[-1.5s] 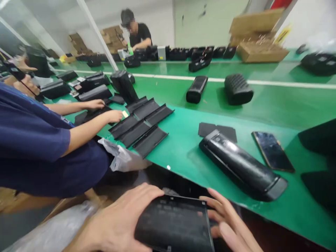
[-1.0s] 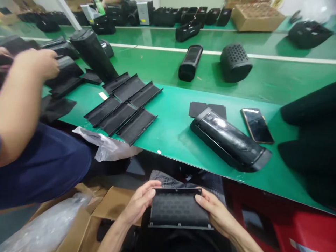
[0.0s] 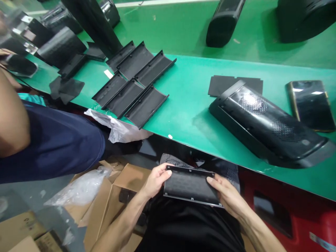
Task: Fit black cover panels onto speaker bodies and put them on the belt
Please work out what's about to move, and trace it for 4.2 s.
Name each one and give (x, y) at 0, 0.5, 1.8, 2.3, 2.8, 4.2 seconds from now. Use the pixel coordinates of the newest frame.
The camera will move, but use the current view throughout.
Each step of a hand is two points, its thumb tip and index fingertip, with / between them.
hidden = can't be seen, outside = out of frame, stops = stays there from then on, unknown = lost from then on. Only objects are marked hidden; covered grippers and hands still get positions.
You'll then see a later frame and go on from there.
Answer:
left hand: (172, 172)/(175, 168) (172, 186)/(177, 168) (174, 179)/(176, 164) (174, 180)/(176, 165) (174, 182)/(177, 166) (174, 184)/(177, 166)
right hand: (207, 176)/(201, 176) (214, 188)/(207, 175) (209, 180)/(202, 172) (208, 180)/(202, 173) (208, 181)/(203, 174) (210, 183)/(205, 177)

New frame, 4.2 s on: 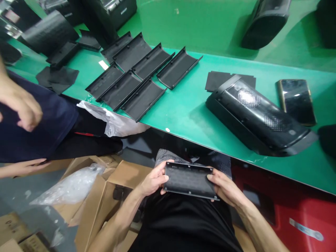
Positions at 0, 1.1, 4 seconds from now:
black speaker body: (256, 117) (256, 117) (205, 153)
left hand: (171, 177)/(173, 161) (168, 177)/(172, 161) (186, 168)/(195, 142)
right hand: (205, 175)/(200, 170) (206, 174)/(199, 168) (205, 170)/(213, 139)

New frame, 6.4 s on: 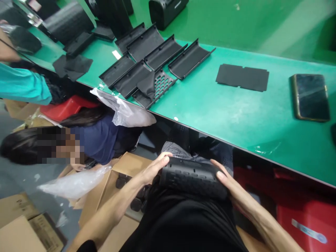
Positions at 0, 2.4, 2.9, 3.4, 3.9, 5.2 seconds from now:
black perforated cover panel: (193, 184) outside outside outside outside hidden
black speaker body: (193, 172) outside outside outside outside hidden
black perforated cover panel: (154, 88) (154, 88) (154, 88) (154, 88) (151, 94) (176, 158)
left hand: (169, 159)/(172, 157) (196, 118)/(193, 106) (193, 120)/(192, 110) (178, 120)/(185, 122) (132, 114)/(142, 118) (157, 155)/(159, 157)

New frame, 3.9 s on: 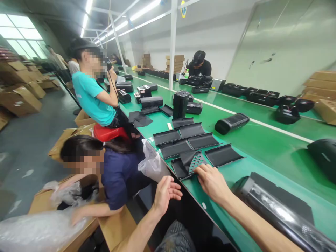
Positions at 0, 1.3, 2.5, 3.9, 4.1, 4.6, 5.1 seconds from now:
black perforated cover panel: (189, 165) outside outside outside outside outside outside
left hand: (170, 176)/(173, 181) (176, 241)/(173, 244) outside outside outside (183, 246)/outside (183, 242)/(176, 251)
right hand: (200, 175)/(196, 175) outside outside outside outside outside outside

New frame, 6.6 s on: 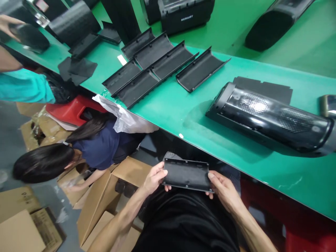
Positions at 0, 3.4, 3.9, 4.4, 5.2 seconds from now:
black perforated cover panel: (186, 174) hidden hidden hidden (191, 187)
black speaker body: (270, 119) (192, 167) (192, 165) (194, 179) (192, 184)
left hand: (169, 170)/(168, 171) (173, 195)/(190, 165) (175, 188)/(184, 157) (154, 184)/(162, 158) (170, 166)/(171, 162)

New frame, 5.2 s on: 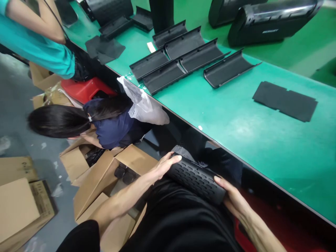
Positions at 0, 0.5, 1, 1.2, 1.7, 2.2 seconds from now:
black perforated cover panel: (197, 180) (197, 179) (198, 171) (194, 165) (199, 199) (196, 196)
black speaker body: (197, 178) (197, 177) (198, 171) (190, 163) (200, 184) (198, 183)
left hand: (179, 157)/(178, 154) (179, 154)/(179, 155) (170, 162)/(167, 147) (182, 179)/(177, 146) (185, 203)/(190, 162) (178, 183)/(177, 159)
right hand: (214, 175)/(207, 172) (213, 175)/(206, 173) (218, 172)/(209, 171) (217, 173)/(197, 168) (216, 192)/(216, 165) (217, 197)/(222, 173)

